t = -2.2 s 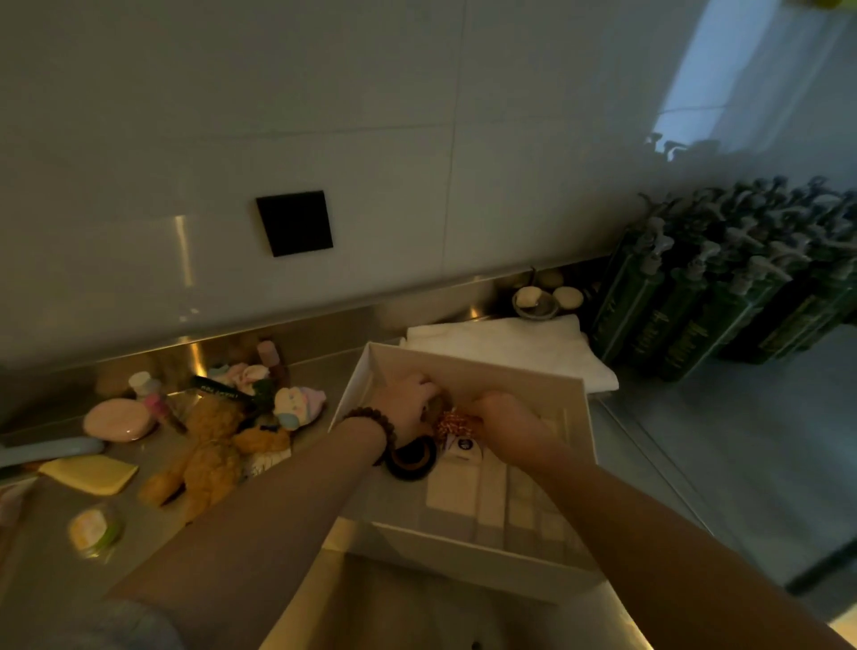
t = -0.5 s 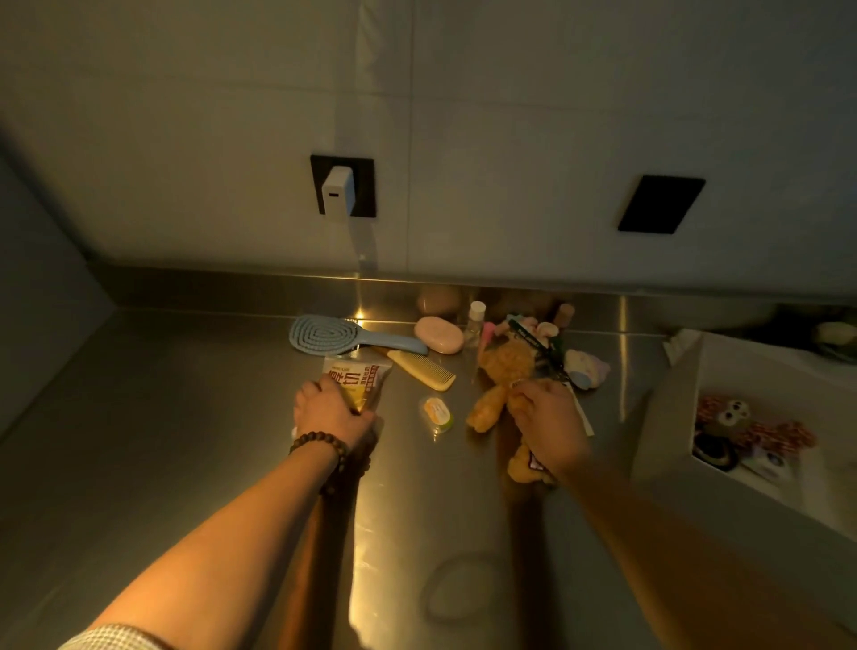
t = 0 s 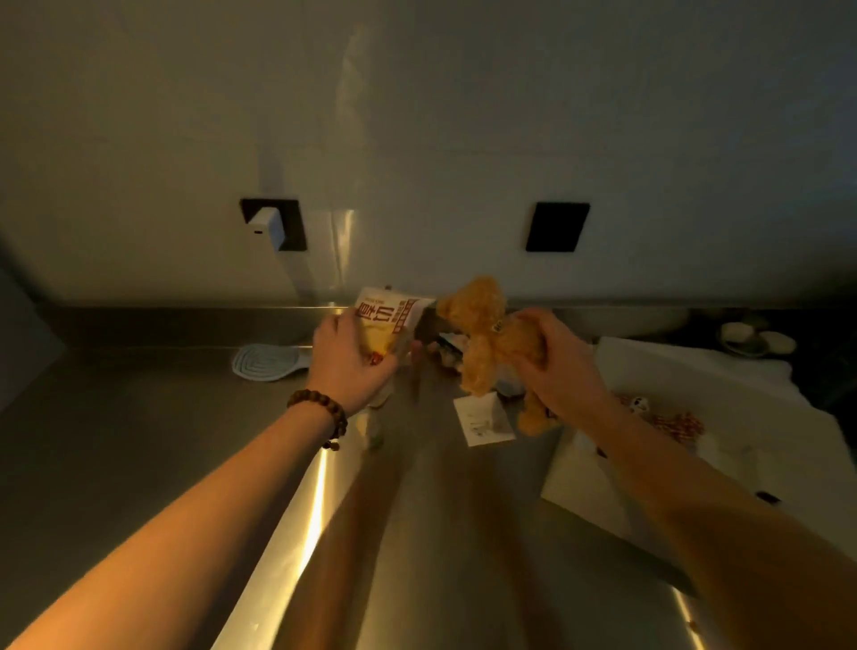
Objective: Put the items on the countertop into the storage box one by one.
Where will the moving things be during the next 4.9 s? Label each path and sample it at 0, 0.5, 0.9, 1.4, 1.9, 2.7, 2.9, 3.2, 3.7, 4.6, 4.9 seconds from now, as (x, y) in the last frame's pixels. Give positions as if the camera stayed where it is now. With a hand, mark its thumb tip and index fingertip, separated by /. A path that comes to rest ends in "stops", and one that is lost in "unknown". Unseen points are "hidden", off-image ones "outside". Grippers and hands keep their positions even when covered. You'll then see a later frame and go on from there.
brown teddy bear: (498, 342) (678, 450) (647, 475) (652, 484) stops
yellow and white snack packet: (383, 326) (593, 343) (635, 366) (695, 408) (680, 423) (655, 420) (661, 422) (671, 425) stops
blue hairbrush: (274, 360) (274, 360) (274, 360) (274, 360) (274, 360) (274, 360) (274, 360) (274, 360) (274, 360) (261, 371) (261, 388)
left hand: (400, 351)/(362, 311) (609, 363)/(563, 318) (641, 393)/(602, 335) (689, 437)/(690, 367) (665, 427)/(648, 371) (662, 446)/(642, 388) (656, 401)/(641, 374) (530, 354)/(514, 318) (334, 404)/(306, 371) (298, 394)/(301, 357) (265, 428)/(268, 387)
right hand: (508, 350)/(511, 316) (708, 457)/(696, 429) (674, 497)/(657, 486) (704, 407)/(693, 394) (702, 421)/(711, 419) (658, 437)/(659, 405) (664, 393)/(659, 368) (549, 351)/(548, 326) (366, 395)/(361, 376) (295, 394)/(297, 378) (275, 425)/(274, 418)

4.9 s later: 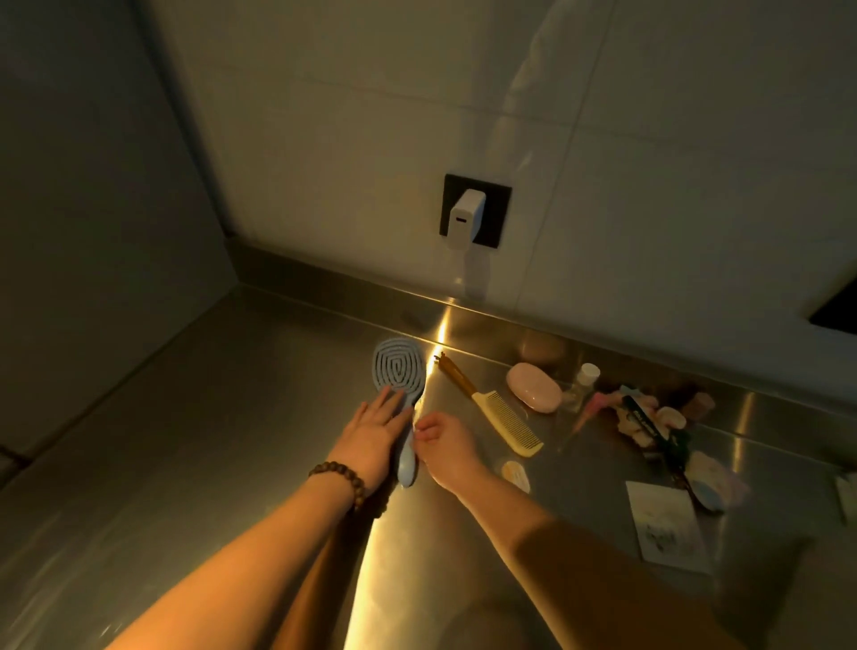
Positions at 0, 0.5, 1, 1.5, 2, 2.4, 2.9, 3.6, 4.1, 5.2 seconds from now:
blue hairbrush: (402, 382) (400, 385) (394, 387) (392, 428) (393, 429) (398, 398) (725, 387) outside outside outside
yellow comb with brown handle: (495, 411) (448, 369) (442, 398) (462, 459) (449, 456) (460, 426) outside outside outside outside
left hand: (402, 437)/(417, 392) (430, 456)/(395, 397) (391, 463)/(384, 411) (401, 518)/(383, 457) (385, 488)/(369, 481) (393, 470)/(366, 472) (711, 479)/(670, 471) outside outside outside
right hand: (415, 439)/(414, 429) (462, 384)/(450, 355) (453, 409)/(444, 396) (449, 514)/(430, 495) (445, 497)/(466, 475) (462, 473)/(471, 466) outside outside outside outside

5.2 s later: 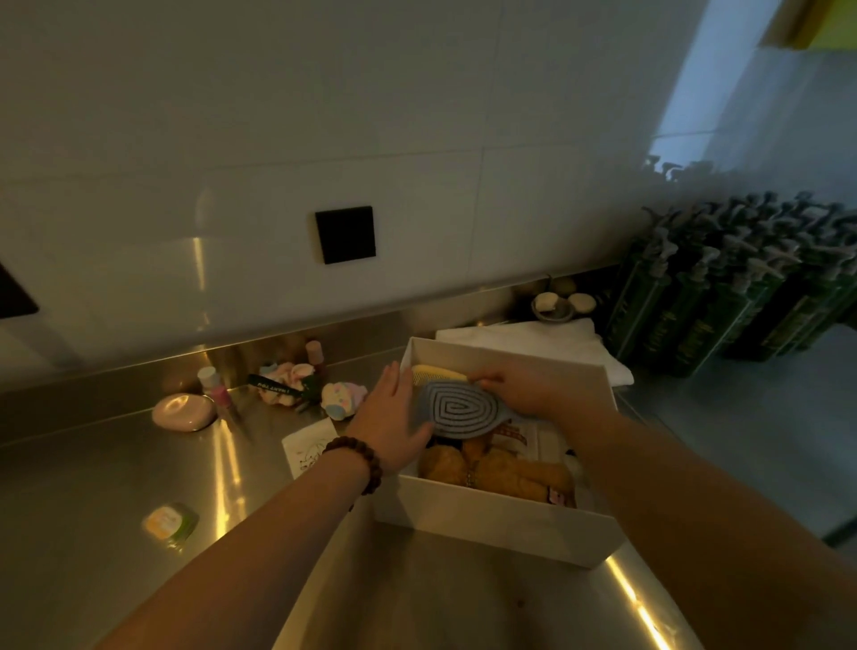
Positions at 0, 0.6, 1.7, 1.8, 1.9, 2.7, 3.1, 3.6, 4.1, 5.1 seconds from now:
blue hairbrush: (466, 409) (440, 415) (442, 399) stops
small green container: (169, 523) (169, 523) (169, 523) (170, 516) (172, 510) (182, 465) (165, 429) (164, 406) (380, 369) (575, 422)
small clear bottle with white cap: (209, 381) (209, 381) (209, 381) (209, 381) (209, 381) (209, 381) (209, 381) (208, 361) (481, 322) (650, 355)
slim tube with bright pink cap: (224, 402) (224, 402) (224, 402) (224, 402) (224, 402) (224, 402) hidden hidden hidden (651, 398)
left hand: (435, 418)/(408, 359) (434, 418)/(407, 359) (263, 448)/(234, 414) (225, 473)/(193, 442) (206, 497)/(169, 466) (190, 474)/(167, 437) (169, 438)/(145, 403) (173, 416)/(151, 379) (386, 388)/(381, 337) (571, 432)/(578, 405)
right hand: (479, 381)/(468, 381) (459, 434)/(441, 385) (317, 398)/(315, 387) (270, 421)/(271, 406) (253, 447)/(259, 425) (203, 437)/(221, 390) (200, 392)/(206, 362) (209, 361)/(199, 338) (475, 322)/(480, 291) (646, 353)/(652, 328)

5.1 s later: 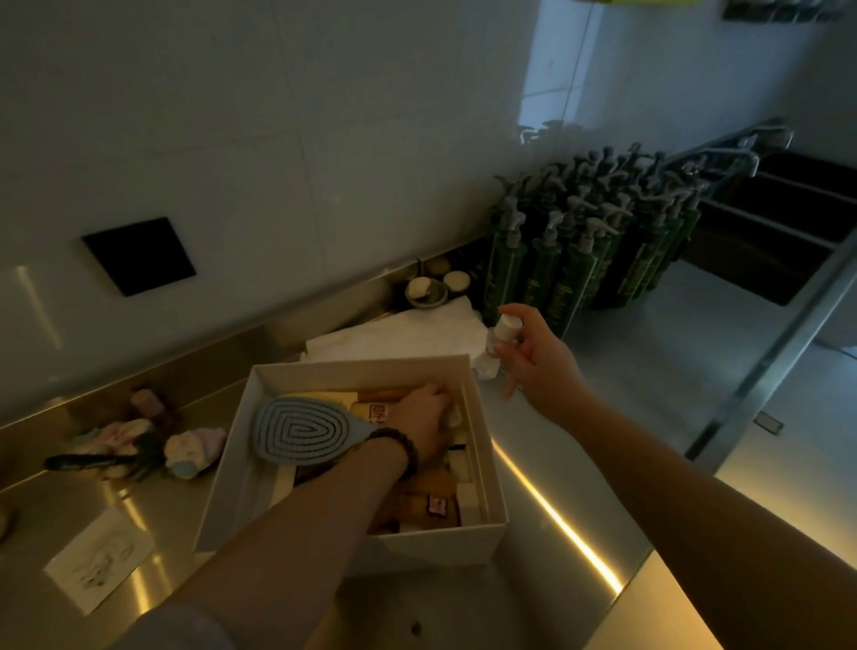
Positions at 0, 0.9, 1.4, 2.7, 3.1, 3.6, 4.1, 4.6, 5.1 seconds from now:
small clear bottle with white cap: (499, 342) (401, 376) (419, 386) (425, 406) stops
slim tube with bright pink cap: (510, 382) (459, 400) (467, 388) (448, 400) (432, 428) (430, 434) (429, 441) stops
pale pink scrunchie: (114, 448) (114, 448) (114, 448) (114, 448) (114, 448) (114, 448) (114, 448) (103, 449) (93, 450)
left hand: (450, 428)/(455, 396) (412, 394)/(411, 354) (425, 394)/(425, 368) (422, 404)/(428, 397) (402, 407)/(404, 388) (394, 432)/(387, 377) (371, 426)/(350, 368) (85, 476)/(38, 435) outside
right hand: (496, 340)/(497, 313) (440, 359)/(436, 357) (453, 366)/(456, 359) (449, 391)/(442, 379) (425, 418)/(422, 411) (420, 442)/(423, 426) (383, 424)/(396, 386) (131, 451)/(143, 404) (71, 492)/(79, 430)

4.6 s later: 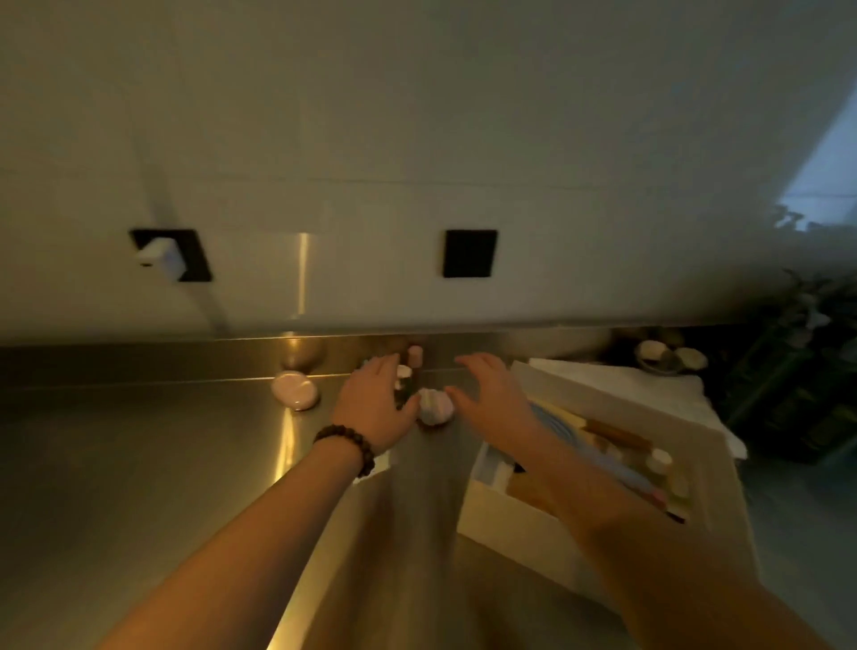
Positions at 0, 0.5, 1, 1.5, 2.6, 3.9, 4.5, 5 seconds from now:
pink oval case: (295, 390) (305, 390) (316, 398) (335, 381) (519, 479) (503, 480) stops
pale pink scrunchie: (382, 375) (376, 373) (375, 380) (361, 345) (614, 383) (629, 353) (673, 424) (671, 456)
dark strap keychain: (376, 379) (370, 375) (370, 382) (381, 345) (670, 393) (634, 410) (578, 491) (595, 511)
left hand: (419, 389)/(399, 349) (323, 403)/(292, 363) (327, 397)/(314, 370) (345, 386)/(329, 354) (536, 485)/(557, 463) (616, 424)/(612, 432) (584, 445)/(602, 449) (650, 458)/(658, 409)
right hand: (447, 386)/(457, 357) (364, 395)/(379, 357) (376, 392)/(377, 365) (367, 354)/(370, 339) (633, 401)/(636, 383) (641, 360)/(641, 350) (686, 429)/(686, 407) (693, 472)/(692, 440)

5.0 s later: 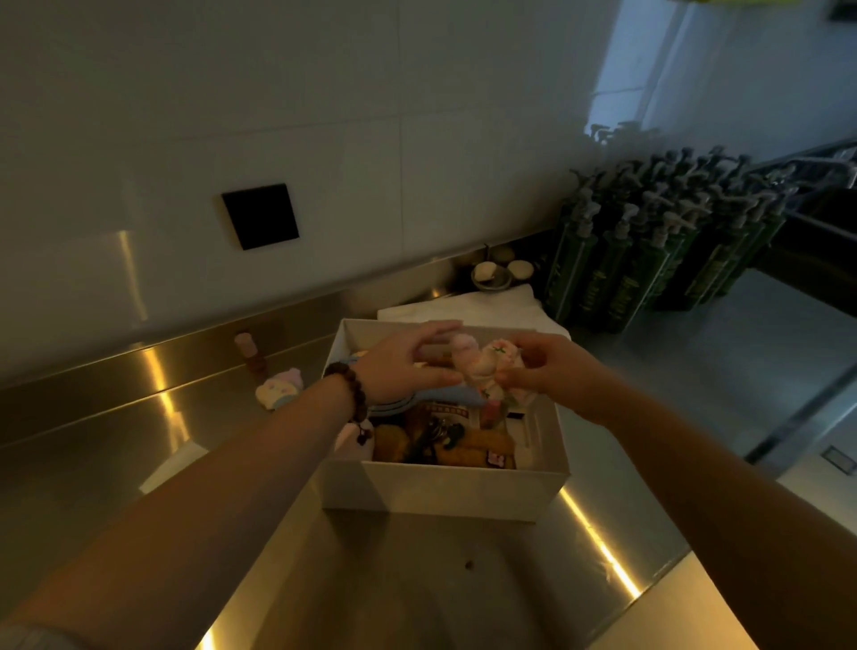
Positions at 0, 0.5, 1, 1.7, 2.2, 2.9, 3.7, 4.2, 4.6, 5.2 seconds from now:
pale pink scrunchie: (487, 365) (433, 360) (422, 365) (432, 362) (432, 362) (432, 362) (432, 362) (432, 362) (432, 362) hidden
white printed sachet: (173, 468) (173, 468) (173, 468) (186, 467) (202, 450) (329, 315) (386, 348) (386, 348) (386, 348) hidden
small pastel plush toy: (280, 390) (280, 390) (280, 390) (254, 399) (262, 397) (395, 299) (474, 417) (473, 451) (477, 447) hidden
left hand: (459, 374)/(463, 326) (415, 345)/(427, 336) (423, 377)/(414, 326) (214, 476)/(162, 439) (199, 463)/(195, 445) (323, 322)/(325, 307) (453, 422)/(461, 379) (438, 449)/(446, 436) (420, 389)/(428, 365) (241, 375)/(214, 353)
right hand: (495, 374)/(489, 346) (446, 366)/(427, 345) (424, 367)/(413, 340) (243, 427)/(241, 385) (269, 404)/(262, 389) (386, 325)/(384, 281) (465, 438)/(442, 390) (471, 447)/(447, 427) (435, 395)/(422, 373) (235, 349)/(256, 344)

